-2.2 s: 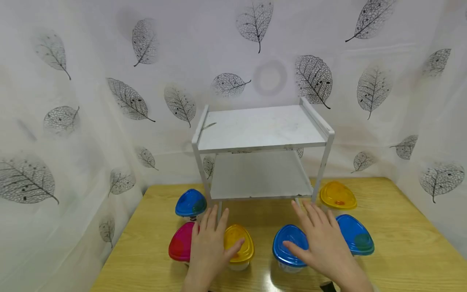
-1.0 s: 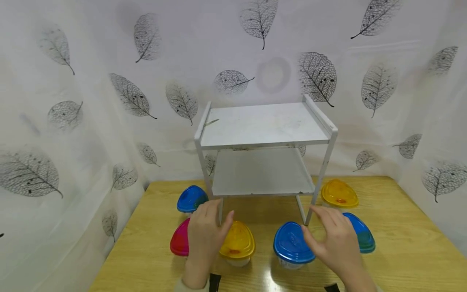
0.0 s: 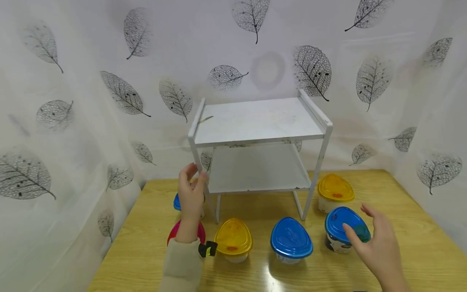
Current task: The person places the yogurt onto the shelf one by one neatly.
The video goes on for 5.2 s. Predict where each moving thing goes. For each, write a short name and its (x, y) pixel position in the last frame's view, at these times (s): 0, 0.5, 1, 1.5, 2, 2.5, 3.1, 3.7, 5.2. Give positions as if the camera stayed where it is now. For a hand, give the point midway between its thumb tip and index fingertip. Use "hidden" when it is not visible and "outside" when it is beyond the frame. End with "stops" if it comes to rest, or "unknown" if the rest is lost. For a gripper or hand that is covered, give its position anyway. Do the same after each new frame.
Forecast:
yogurt cup with blue lid: (344, 230) (344, 230) (344, 230) (342, 225) (341, 223) (337, 224) (331, 223) (328, 221) (334, 220)
right hand: (353, 215) (368, 224) (362, 227) (356, 225) (362, 223) (344, 225) (343, 220) (343, 219) (353, 221)

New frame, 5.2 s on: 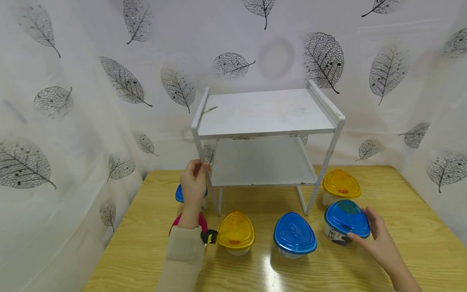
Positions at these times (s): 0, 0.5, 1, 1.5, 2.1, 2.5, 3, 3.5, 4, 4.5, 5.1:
yogurt cup with blue lid: (346, 222) (346, 222) (346, 222) (345, 222) (347, 220) (347, 219) (348, 213) (346, 208) (341, 201) (329, 191) (313, 178)
right hand: (360, 218) (356, 227) (349, 224) (346, 225) (348, 223) (347, 221) (345, 216) (341, 212) (336, 205) (325, 196) (310, 184)

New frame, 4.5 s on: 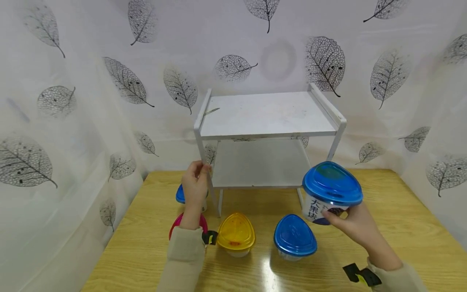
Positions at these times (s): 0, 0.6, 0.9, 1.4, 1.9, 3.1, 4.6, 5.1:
yogurt cup with blue lid: (330, 193) (315, 180) (312, 173) (311, 162) (305, 149) (275, 114) (237, 102) (220, 101)
right hand: (326, 198) (311, 185) (308, 179) (307, 166) (302, 156) (273, 121) (243, 109) (226, 107)

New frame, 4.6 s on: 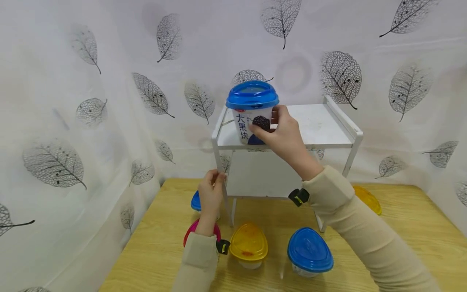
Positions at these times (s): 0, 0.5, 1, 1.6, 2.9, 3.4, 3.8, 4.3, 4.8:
yogurt cup with blue lid: (252, 113) (236, 111) (232, 111) stops
yogurt cup with yellow lid: (367, 201) (367, 201) (367, 201) (367, 201) (367, 201) (367, 201) (367, 201) (367, 201) (354, 202)
right hand: (259, 119) (243, 117) (238, 116) (251, 117) (291, 173) (314, 189) (337, 200) (352, 197) (357, 195)

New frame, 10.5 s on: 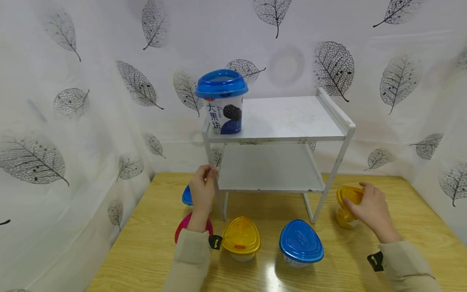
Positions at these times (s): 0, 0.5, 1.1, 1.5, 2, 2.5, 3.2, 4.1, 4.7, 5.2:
yogurt cup with yellow lid: (351, 206) (350, 207) (349, 206) (349, 205) (349, 205) (351, 206) (352, 206) (352, 206) (352, 207) (357, 197)
right hand: (353, 192) (358, 189) (355, 191) (356, 189) (356, 192) (358, 193) (361, 209) (350, 213) (349, 212) (354, 205)

